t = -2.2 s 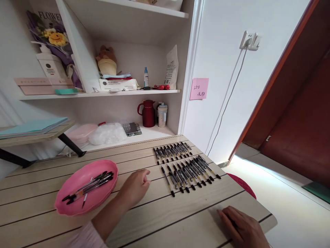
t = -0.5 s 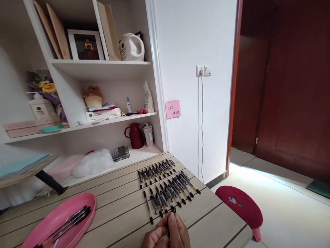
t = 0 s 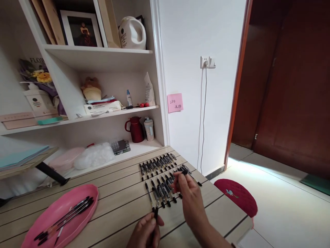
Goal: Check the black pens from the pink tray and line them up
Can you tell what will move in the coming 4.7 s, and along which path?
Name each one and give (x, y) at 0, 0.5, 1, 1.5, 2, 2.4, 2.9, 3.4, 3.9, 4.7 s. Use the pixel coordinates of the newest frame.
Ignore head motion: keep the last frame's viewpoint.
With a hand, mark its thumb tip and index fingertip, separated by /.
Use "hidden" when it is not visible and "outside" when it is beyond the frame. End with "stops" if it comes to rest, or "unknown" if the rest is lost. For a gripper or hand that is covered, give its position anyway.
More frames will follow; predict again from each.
black pen: (155, 218) (140, 217) (128, 213) (126, 214) (126, 213) (132, 215) (135, 212) (137, 211) stops
clear and black pen cap: (177, 175) (160, 179) (146, 183) (143, 175) (146, 187) (147, 197) stops
left hand: (155, 215)/(162, 223) (142, 206)/(145, 199) (132, 202)/(133, 196) (130, 203)/(131, 197) (129, 203)/(131, 197) (135, 202)/(137, 199) (138, 200)/(141, 196) (140, 199)/(142, 195) (142, 199)/(144, 196) (143, 199)/(145, 194)
right hand: (179, 176)/(172, 178) (159, 186)/(156, 181) (150, 188)/(148, 185) (146, 181)/(144, 175) (144, 197)/(141, 191) (154, 181)/(152, 184) (160, 184)/(157, 188) stops

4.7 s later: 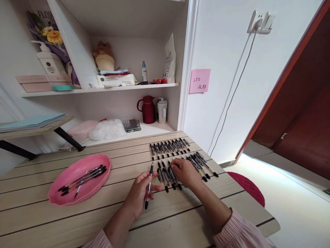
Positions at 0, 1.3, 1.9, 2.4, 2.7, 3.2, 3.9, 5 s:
black pen: (150, 186) (156, 184) (155, 187) (154, 191) (154, 193) (148, 191) (144, 190) (150, 190)
left hand: (155, 177)/(156, 172) (161, 180)/(163, 181) (160, 180)/(163, 183) (159, 179)/(163, 184) (160, 180)/(163, 185) (153, 176)/(156, 177) (149, 176)/(152, 176) (154, 177)/(153, 178)
right hand: (174, 166)/(170, 169) (163, 164)/(161, 170) (162, 167)/(160, 169) (162, 168)/(160, 172) (162, 167)/(161, 171) (164, 166)/(166, 166) (164, 186)/(162, 190) (179, 198)/(178, 204)

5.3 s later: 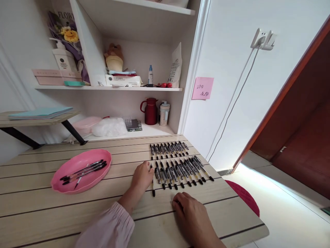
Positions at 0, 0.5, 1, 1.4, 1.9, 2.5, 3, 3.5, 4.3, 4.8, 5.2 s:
black pen: hidden hidden hidden hidden hidden (112, 170) (146, 188) (148, 191) (136, 178) stops
clear and black pen cap: hidden hidden hidden hidden hidden (123, 157) (152, 165) (168, 157) (149, 149) (147, 149) (145, 150)
left hand: (153, 169)/(152, 166) (156, 164)/(160, 164) (163, 175)/(166, 178) (165, 188)/(163, 195) unknown
right hand: (178, 202)/(175, 209) (179, 205)/(175, 211) (180, 205)/(176, 211) (180, 205)/(178, 213) (180, 207)/(179, 215) (171, 198)/(168, 203) (150, 158)/(149, 168) (169, 150)/(166, 153) (149, 148)/(151, 150) (144, 146)/(147, 144) (150, 144)/(152, 141)

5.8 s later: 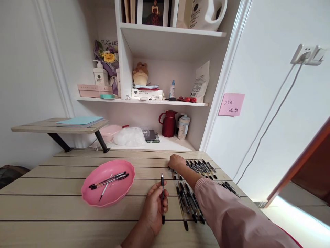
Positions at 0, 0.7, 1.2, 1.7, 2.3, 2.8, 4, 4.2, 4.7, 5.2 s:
black pen: (162, 198) (163, 206) (166, 209) (165, 210) (164, 207) (160, 205) (158, 202) (158, 202) (164, 185) (171, 168)
left hand: (164, 187)/(164, 183) (165, 187)/(165, 188) (168, 189)/(168, 192) (167, 189)/(167, 192) (167, 190)/(168, 191) (163, 188)/(166, 187) (163, 187)/(165, 186) (163, 187)/(163, 184) (163, 170)/(162, 171) (167, 161)/(164, 159)
right hand: (170, 165)/(171, 160) (161, 172)/(165, 180) (165, 175)/(165, 181) (163, 176)/(164, 182) (165, 173)/(164, 176) (173, 168)/(176, 167) (175, 172)/(174, 172) (181, 175)/(181, 176) (173, 222)/(174, 225) (174, 227)/(174, 223)

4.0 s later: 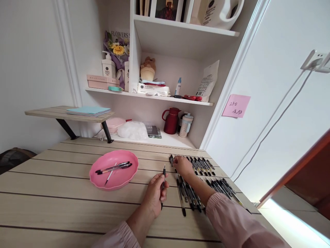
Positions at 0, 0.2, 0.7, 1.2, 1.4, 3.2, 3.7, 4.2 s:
black pen: (163, 186) (163, 186) (164, 173) (169, 161) hidden (172, 163) stops
black pen: hidden hidden hidden hidden hidden hidden (155, 189) (179, 221)
clear and black pen cap: hidden hidden hidden hidden hidden hidden (173, 173) (196, 199)
left hand: (166, 176)/(167, 176) (166, 176)/(165, 174) (165, 162)/(164, 163) (169, 155)/(166, 153) unknown
right hand: (176, 165)/(175, 165) (182, 168)/(182, 169) (174, 206)/(174, 209) (174, 211)/(174, 208) (173, 213)/(173, 210) (177, 209)/(177, 213) (182, 191)/(176, 191) (183, 183)/(182, 191)

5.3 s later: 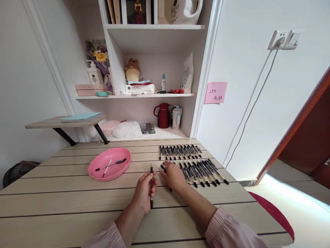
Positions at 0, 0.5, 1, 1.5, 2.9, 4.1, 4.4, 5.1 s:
black pen: (152, 186) (151, 185) (156, 182) (159, 183) (159, 185) (154, 183) stops
left hand: (155, 174)/(156, 173) (154, 173)/(155, 172) (159, 170)/(160, 171) (164, 172)/(164, 171) (164, 173)/(164, 177) (158, 171)/(159, 173) stops
right hand: (163, 173)/(163, 169) (164, 168)/(165, 167) (171, 165)/(170, 168) (166, 157)/(166, 165) (162, 162)/(162, 167) (171, 181)/(168, 179) (171, 182)/(166, 175) (177, 178)/(174, 176)

